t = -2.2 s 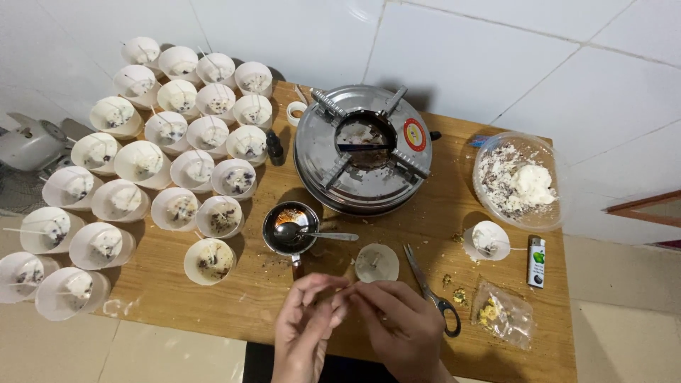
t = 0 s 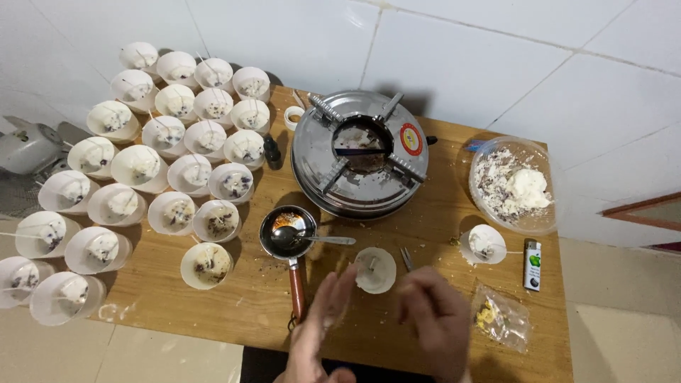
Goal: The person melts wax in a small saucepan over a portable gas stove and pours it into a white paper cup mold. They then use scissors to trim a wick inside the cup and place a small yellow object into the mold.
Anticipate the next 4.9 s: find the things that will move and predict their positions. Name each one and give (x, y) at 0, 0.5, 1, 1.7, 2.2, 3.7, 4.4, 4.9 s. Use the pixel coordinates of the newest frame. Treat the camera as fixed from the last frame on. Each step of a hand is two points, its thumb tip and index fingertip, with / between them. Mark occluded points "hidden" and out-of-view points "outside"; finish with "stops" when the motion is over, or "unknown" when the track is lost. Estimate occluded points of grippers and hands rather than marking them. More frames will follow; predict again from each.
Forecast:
small steel saucepan with wooden handle: (288, 234) (288, 234) (288, 234) (288, 234) (288, 234) (286, 242) (318, 251) (314, 249)
metal spoon: (314, 238) (314, 238) (314, 238) (314, 238) (314, 238) (312, 265) (340, 265) (344, 267)
white paper cup mold with wick: (375, 270) (375, 270) (375, 270) (372, 271) (371, 271) (352, 273) stops
left hand: (347, 377)/(330, 276) (341, 320)/(330, 281) (316, 315)/(304, 291) (306, 313)/(296, 292) (303, 311)/(293, 292) (307, 313)/(303, 302) (324, 320)/(319, 304) (319, 317)/(308, 308)
right hand: (405, 290)/(396, 300) (399, 281)/(403, 284) (373, 278)/(376, 256) (377, 270)/(369, 263) (376, 273)/(370, 263) (344, 302)/(349, 254) (366, 285)/(353, 279) (375, 284)/(359, 283)

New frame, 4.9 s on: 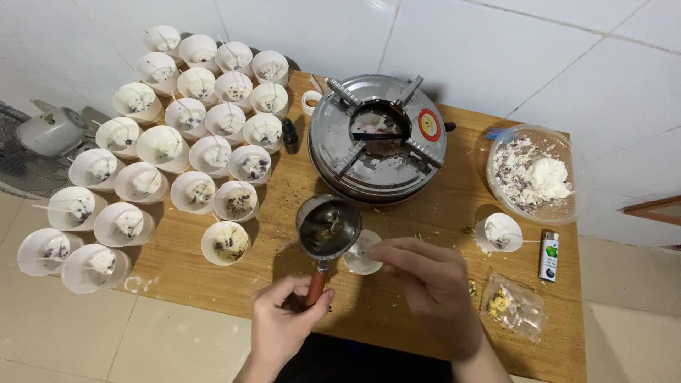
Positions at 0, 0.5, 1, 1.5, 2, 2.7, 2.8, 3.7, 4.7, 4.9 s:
small steel saucepan with wooden handle: (329, 229) (334, 229) (345, 226) (365, 229) (369, 234) (364, 245) (362, 245) (367, 232) (378, 233) (378, 233)
metal spoon: (360, 243) (377, 234) (391, 240) (410, 238) (413, 245) (410, 256) (409, 256) (417, 242) (418, 244) (419, 248)
left hand: (332, 294)/(322, 285) (330, 291)/(318, 289) (336, 285)/(327, 285) (347, 284)/(338, 286) (347, 288)/(338, 295) (335, 297)/(330, 306) (332, 296)/(326, 308) (327, 276)/(320, 289) (339, 277)/(325, 289) (336, 276)/(326, 285)
right hand: (389, 261)/(373, 258) (413, 255)/(395, 251) (423, 257)/(407, 251) (441, 258)/(426, 252) (448, 265)/(434, 260) (443, 274)/(429, 271) (441, 274)/(425, 270) (449, 256)/(433, 252) (458, 249)/(442, 250) (461, 256)/(447, 257)

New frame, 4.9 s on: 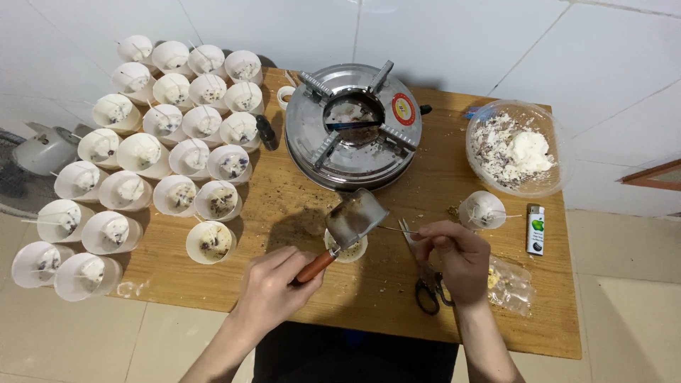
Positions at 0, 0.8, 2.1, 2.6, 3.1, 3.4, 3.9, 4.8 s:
small steel saucepan with wooden handle: (355, 218) (349, 216) (351, 219) (353, 219) (344, 218) (309, 223) (279, 216) (280, 209)
metal spoon: (395, 229) (403, 237) (390, 248) (383, 255) (401, 241) (334, 242) (295, 225) (295, 225)
left hand: (316, 263)/(306, 273) (312, 262)/(299, 275) (313, 263)/(302, 272) (314, 265)/(298, 278) (322, 275)/(309, 280) (304, 294)/(295, 303) (284, 271)/(287, 284) (261, 257)/(254, 251)
right hand: (437, 233)/(424, 236) (450, 241)/(435, 243) (424, 256)/(412, 259) (418, 265)/(406, 266) (453, 253)/(437, 246) (376, 274)/(380, 237) (339, 268)/(357, 207) (453, 294)/(486, 260)

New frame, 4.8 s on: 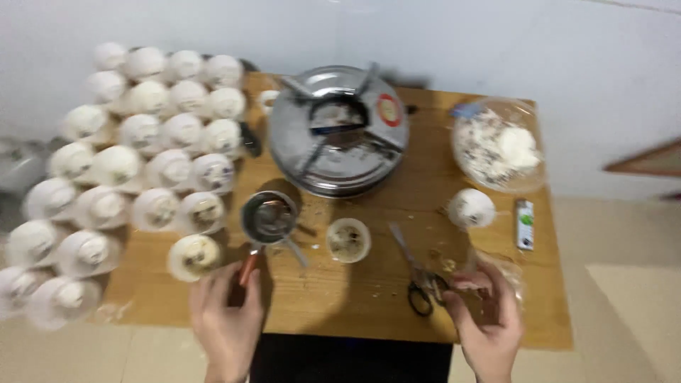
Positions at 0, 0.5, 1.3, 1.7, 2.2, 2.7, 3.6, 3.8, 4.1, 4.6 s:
small yellow dried flower: (434, 254) (434, 254) (436, 248) (415, 258) (401, 280) stops
left hand: (251, 268)/(244, 262) (316, 315)/(305, 309) (369, 293)/(342, 259) (374, 293)/(346, 270) (399, 282)/(398, 267) (392, 277)/(395, 274) (385, 271)/(389, 270) stops
right hand: (449, 296)/(480, 260) (492, 293)/(495, 278) (435, 253)/(430, 244) (418, 264)/(424, 251) (404, 285)/(420, 275) (403, 283)/(420, 275) (395, 280)/(396, 278) (402, 278)/(401, 278) stops

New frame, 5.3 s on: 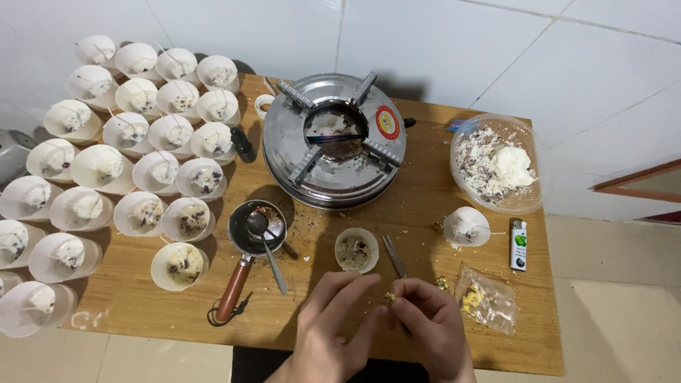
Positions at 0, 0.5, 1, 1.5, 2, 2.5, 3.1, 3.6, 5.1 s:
black-handled scissors: (397, 263) (397, 263) (406, 289) (447, 292) (458, 313) (442, 316) (411, 314) (382, 310) (367, 304)
small yellow dried flower: (390, 297) (356, 298) (310, 286) (322, 284) (363, 292) (347, 281) (351, 266) (356, 254) (355, 247)
left hand: (379, 304)/(376, 282) (351, 302)/(354, 298) (303, 288)/(308, 285) (317, 285)/(321, 288) (358, 296)/(360, 305) (342, 286)/(345, 287) (345, 271)/(348, 273) (346, 259)/(353, 259) (349, 253)/(349, 250)
right hand: (395, 301)/(391, 299) (414, 310)/(415, 293) (416, 325)/(431, 282) (424, 324)/(437, 301) (435, 340)/(438, 305) (429, 353)/(410, 298) (421, 349)/(389, 304) (377, 344)/(371, 309) (364, 336)/(356, 304)

